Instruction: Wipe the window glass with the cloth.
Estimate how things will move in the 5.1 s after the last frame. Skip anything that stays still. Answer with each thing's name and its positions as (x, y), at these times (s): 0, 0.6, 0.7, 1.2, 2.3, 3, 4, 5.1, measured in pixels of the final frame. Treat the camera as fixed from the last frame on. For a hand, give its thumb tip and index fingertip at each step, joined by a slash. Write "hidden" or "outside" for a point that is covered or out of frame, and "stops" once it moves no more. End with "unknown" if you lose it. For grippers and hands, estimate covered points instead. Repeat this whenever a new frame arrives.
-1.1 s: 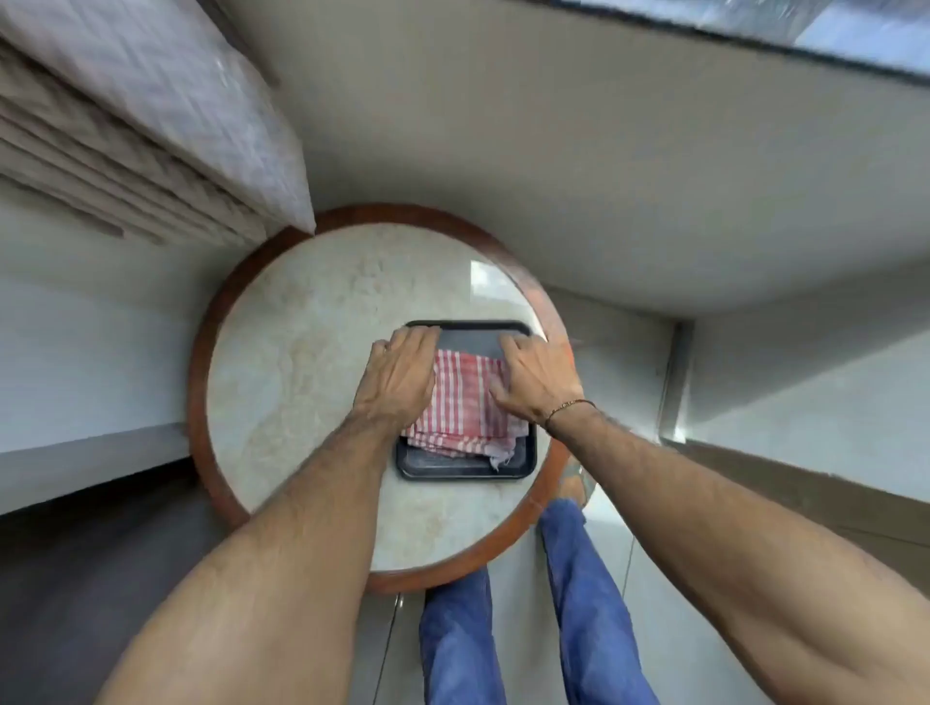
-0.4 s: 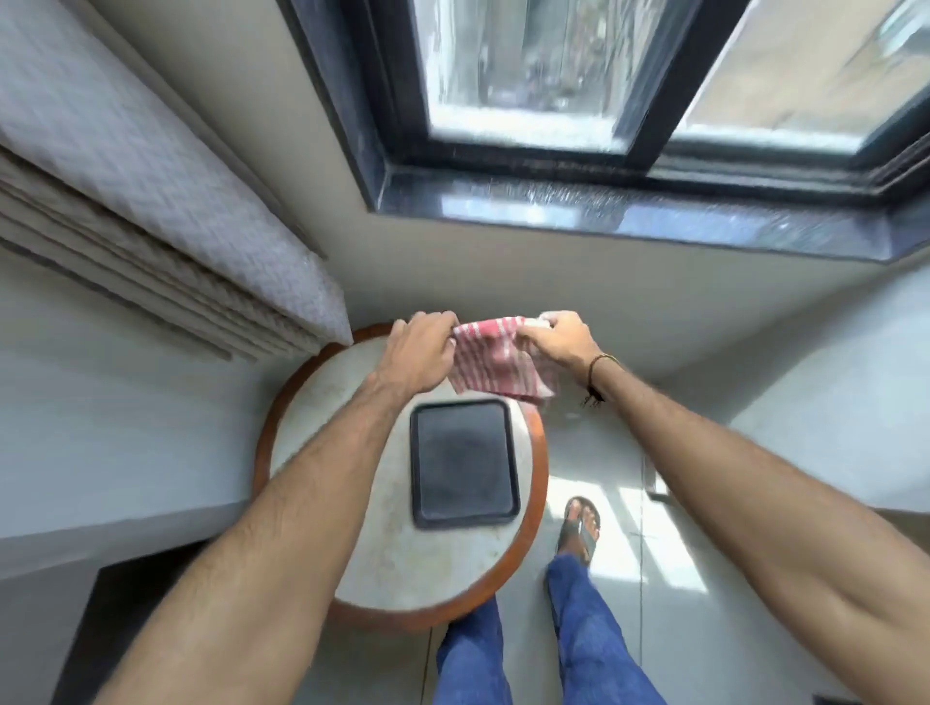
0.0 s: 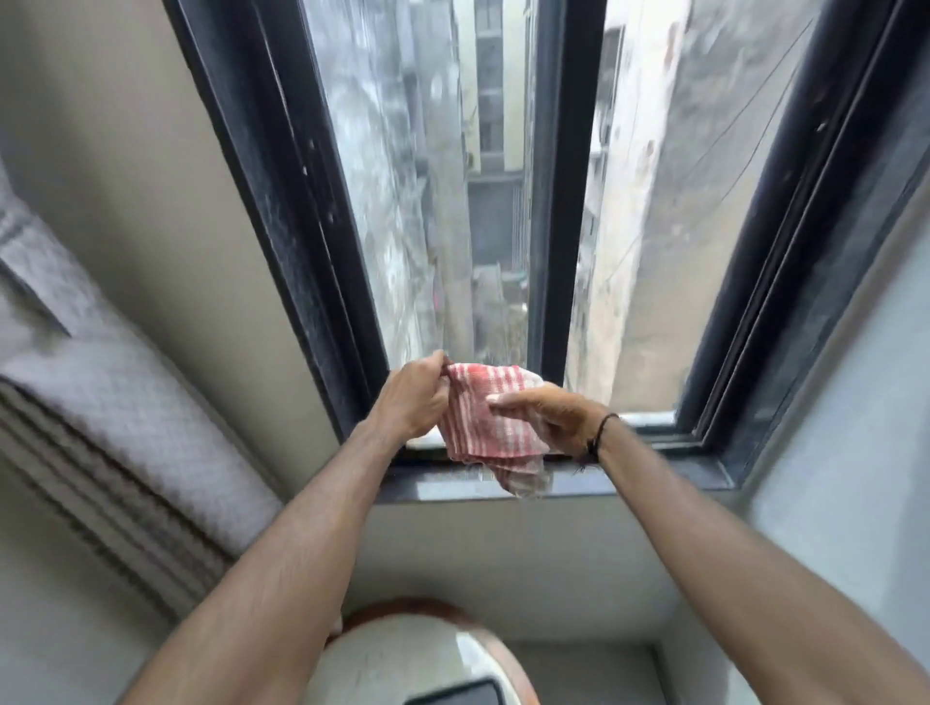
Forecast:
red and white checked cloth: (488, 417) (561, 82) (524, 43) (447, 90) (494, 137) (784, 100) (662, 97) (693, 173)
left hand: (443, 363)/(444, 367) (360, 96)/(335, 29) (358, 62)/outside (359, 57)/outside (374, 68)/outside outside outside (605, 109)/(586, 39)
right hand: (490, 394)/(482, 385) (556, 77)/(543, 84) (508, 67)/(524, 33) (412, 152)/(407, 88) (468, 175)/(443, 143) (802, 43)/(745, 87) (616, 139)/(625, 78) (677, 183)/(674, 158)

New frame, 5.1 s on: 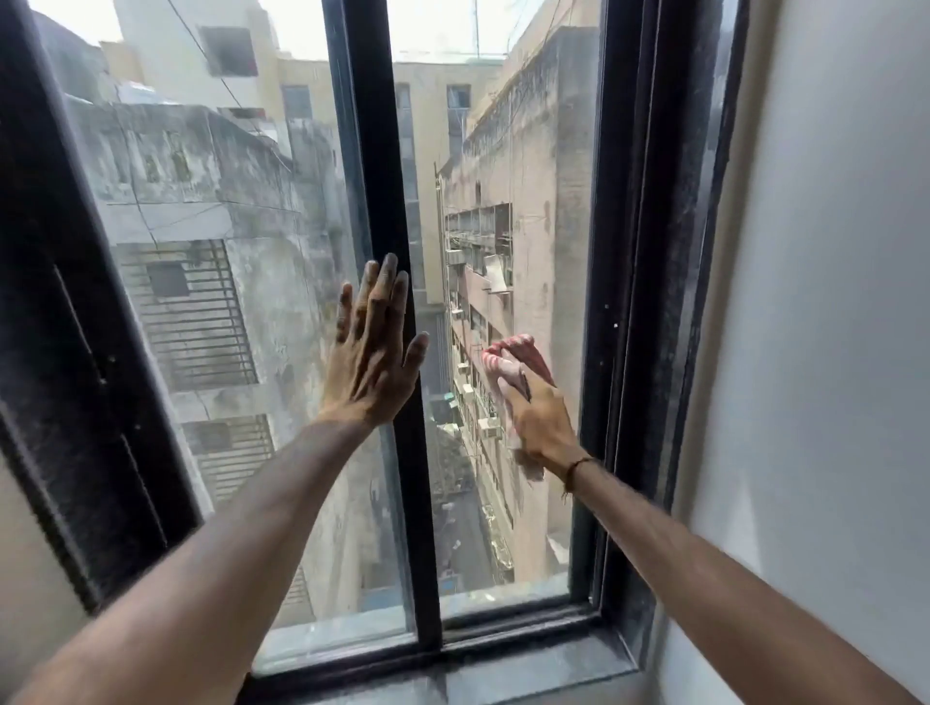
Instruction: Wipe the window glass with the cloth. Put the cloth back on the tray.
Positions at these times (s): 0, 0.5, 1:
red and white checked cloth: (516, 371) outside outside
left hand: (418, 328)/(395, 273) outside outside
right hand: (502, 381)/(500, 356) (386, 675)/(362, 704) outside

